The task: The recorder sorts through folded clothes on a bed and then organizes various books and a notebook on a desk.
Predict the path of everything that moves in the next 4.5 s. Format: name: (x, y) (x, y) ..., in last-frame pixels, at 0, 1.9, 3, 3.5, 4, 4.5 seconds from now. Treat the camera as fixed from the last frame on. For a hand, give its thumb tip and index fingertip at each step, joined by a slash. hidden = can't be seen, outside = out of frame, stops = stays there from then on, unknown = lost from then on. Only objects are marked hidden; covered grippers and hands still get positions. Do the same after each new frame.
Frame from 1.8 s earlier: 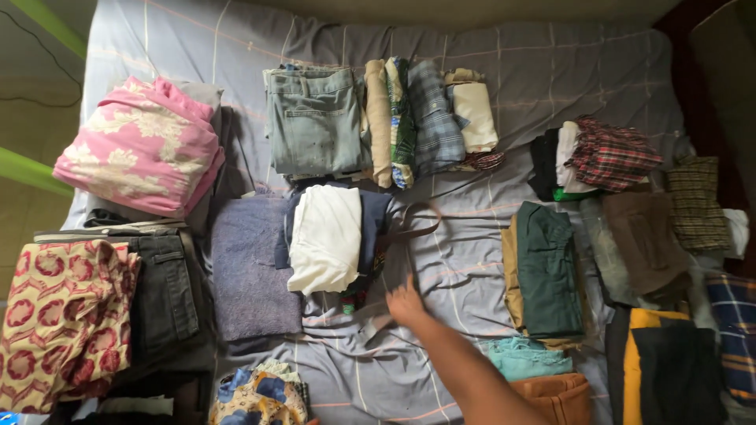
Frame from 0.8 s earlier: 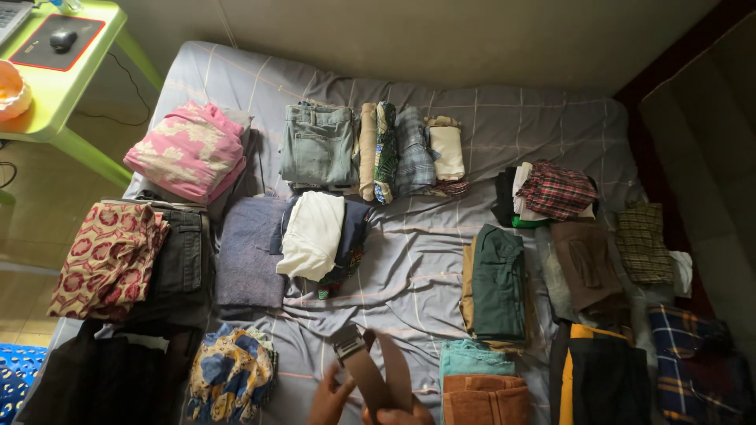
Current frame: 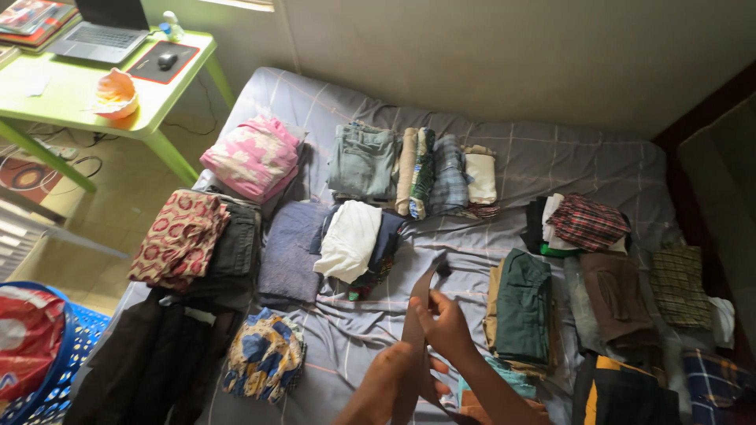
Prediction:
brown belt: (415, 331) (366, 233) hidden hidden (347, 280) (347, 280)
left hand: (403, 344)/(432, 345) (269, 418)/(271, 393) outside outside (120, 407)/(57, 357) (251, 343)/(234, 283)
right hand: (414, 301)/(415, 302) (381, 249)/(399, 233) outside outside (137, 390)/(128, 362) (270, 325)/(271, 302)

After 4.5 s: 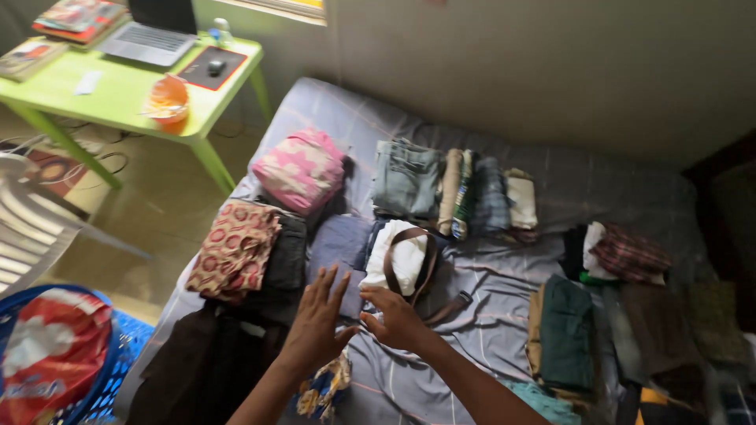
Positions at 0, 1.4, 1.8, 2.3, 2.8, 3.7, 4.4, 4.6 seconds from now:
brown belt: (416, 269) (430, 259) (325, 269) outside outside outside outside outside
left hand: (356, 331)/(345, 272) (389, 317)/(369, 272) (382, 345)/(376, 279) outside outside outside outside outside
right hand: (363, 318)/(363, 295) (412, 284)/(407, 283) (386, 331)/(385, 328) outside outside outside outside outside

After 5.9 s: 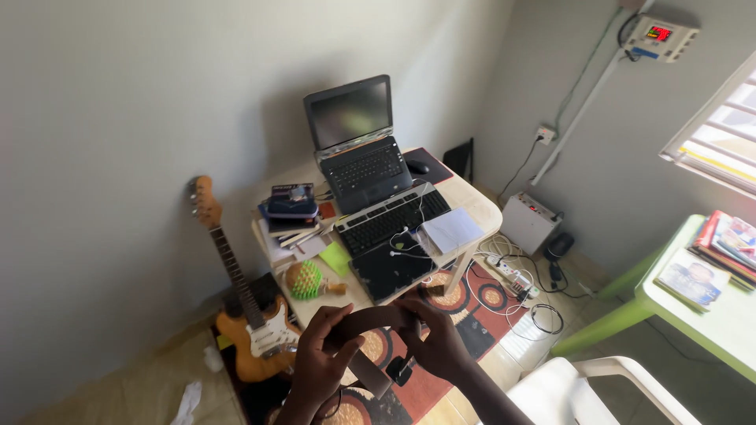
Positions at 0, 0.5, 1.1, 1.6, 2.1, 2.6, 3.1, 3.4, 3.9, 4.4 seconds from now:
brown belt: (372, 321) (392, 237) (397, 229) (382, 254) (388, 257) (397, 242) (396, 243) (378, 233) stops
dark blue glasses case: (291, 208) (291, 208) (291, 208) (291, 208) (291, 208) (291, 208) (291, 208) (291, 208) (302, 218) (350, 223)
black Unfair Advantage book: (292, 205) (292, 205) (292, 205) (292, 205) (292, 205) (292, 205) (292, 205) (292, 205) (292, 205) (314, 217)
left hand: (362, 339)/(353, 306) (377, 270)/(369, 244) (364, 243)/(360, 234) (355, 257)/(353, 256) (375, 275)/(353, 269) (379, 263)/(375, 250) (359, 265)/(349, 257) (328, 260)/(320, 253) (301, 256)/(289, 247) (312, 256)/(298, 255)
right hand: (402, 330)/(397, 304) (412, 263)/(407, 245) (397, 234)/(398, 220) (380, 241)/(381, 234) (383, 260)/(386, 251) (377, 251)/(372, 247) (371, 252)/(364, 251) (349, 237)/(347, 236) (323, 246)/(314, 219) (349, 247)/(371, 235)

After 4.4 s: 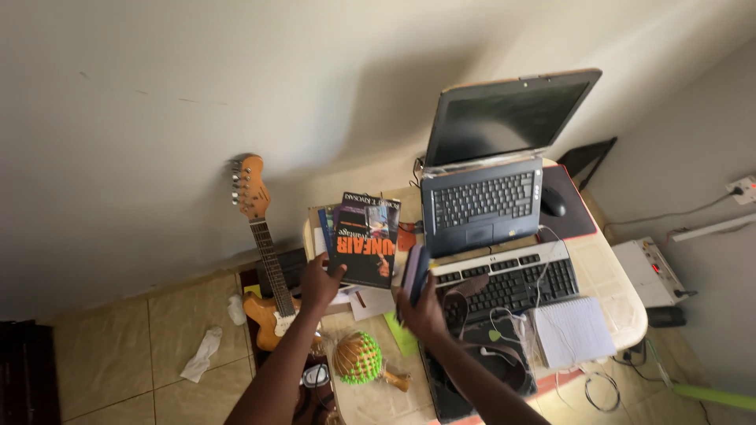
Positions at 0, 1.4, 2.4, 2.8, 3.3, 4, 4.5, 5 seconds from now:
dark blue glasses case: (415, 274) (392, 342) stops
black Unfair Advantage book: (366, 241) (358, 245) (362, 243) (388, 266) (329, 274) (272, 275) stops
small shiny packet: (377, 218) (372, 218) (409, 318) stops
orange card with striped white back: hidden hidden hidden (355, 246) (366, 238) (373, 239) (379, 297) (360, 323)
left hand: (345, 267)/(328, 254) (343, 279)/(328, 257) (350, 276)/(342, 260) (368, 290)/(363, 264) (318, 289)/(314, 269) (260, 287)/(262, 278) stops
right hand: (398, 290)/(431, 273) (370, 233)/(379, 229) (397, 263)/(414, 261) (401, 256)/(407, 264) (376, 243)/(369, 255) (375, 250)/(383, 240) (391, 291)/(387, 291) (373, 322)/(370, 322)

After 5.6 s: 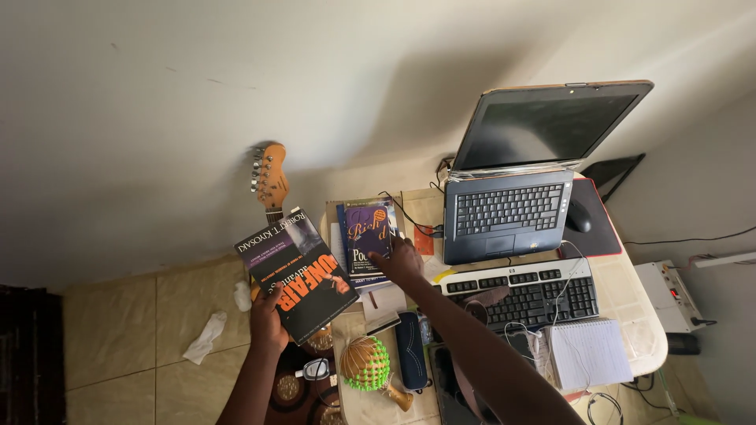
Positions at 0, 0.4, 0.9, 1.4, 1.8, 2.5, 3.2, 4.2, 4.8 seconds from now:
black Unfair Advantage book: (297, 276) (291, 277) (305, 273) (293, 278) (289, 277) (323, 275) (316, 285) (368, 284) (454, 286)
dark purple card: (374, 246) (411, 258) (433, 336) stops
purple Rich Dad Poor Dad book: (370, 238) (370, 238) (370, 238) (368, 241) (399, 245) (429, 310) (431, 292) (460, 295) (580, 295)
left hand: (278, 283)/(280, 274) (274, 285)/(276, 276) (284, 279)/(287, 274) (268, 279)/(280, 271) (254, 280)/(270, 270) (280, 274)/(296, 265) (274, 282)/(289, 274) (313, 273)/(327, 267) (362, 266)/(374, 263)
right hand: (371, 254)/(389, 245) (418, 267)/(428, 264) (405, 268)/(415, 265) (368, 257)/(395, 246) (406, 255)/(419, 246) (438, 313)/(440, 305) (442, 301)/(440, 293) (466, 307)/(463, 300) (587, 313)/(582, 309)

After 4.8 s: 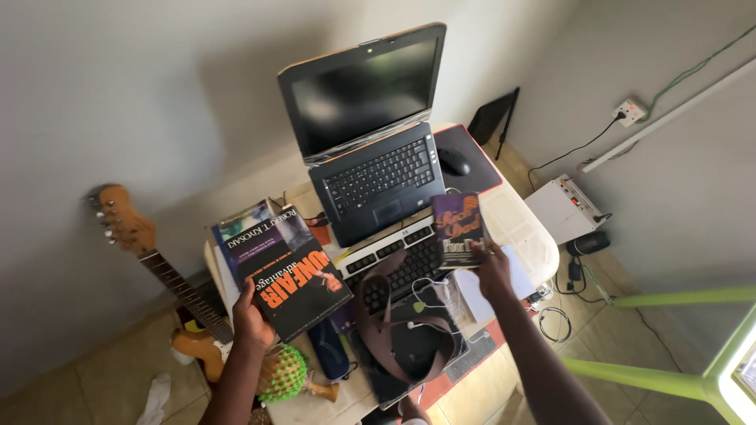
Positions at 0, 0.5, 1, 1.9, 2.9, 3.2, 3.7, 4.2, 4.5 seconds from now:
black Unfair Advantage book: (287, 273) (374, 261) (446, 264) (516, 234) (524, 236) stops
purple Rich Dad Poor Dad book: (458, 230) (501, 229) (499, 218) stops
blue From Heaven to Earth book: (244, 227) (244, 227) (244, 227) (244, 227) (249, 254) (245, 255) (252, 262) (342, 241) (453, 224)
left hand: (246, 278)/(265, 270) (318, 266)/(331, 259) (386, 266)/(399, 262) (278, 288)/(284, 281) (256, 293)/(241, 287) (262, 290)/(248, 289) (257, 296)/(260, 289) (310, 286)/(310, 272) (340, 263)/(339, 253)
right hand: (476, 243)/(473, 240) (518, 237)/(522, 237) (463, 268)/(449, 257) (522, 250)/(532, 252) (289, 270)/(297, 258) (286, 277)/(292, 260) (287, 263)/(294, 260) (371, 246)/(366, 231) (470, 239)/(471, 228)

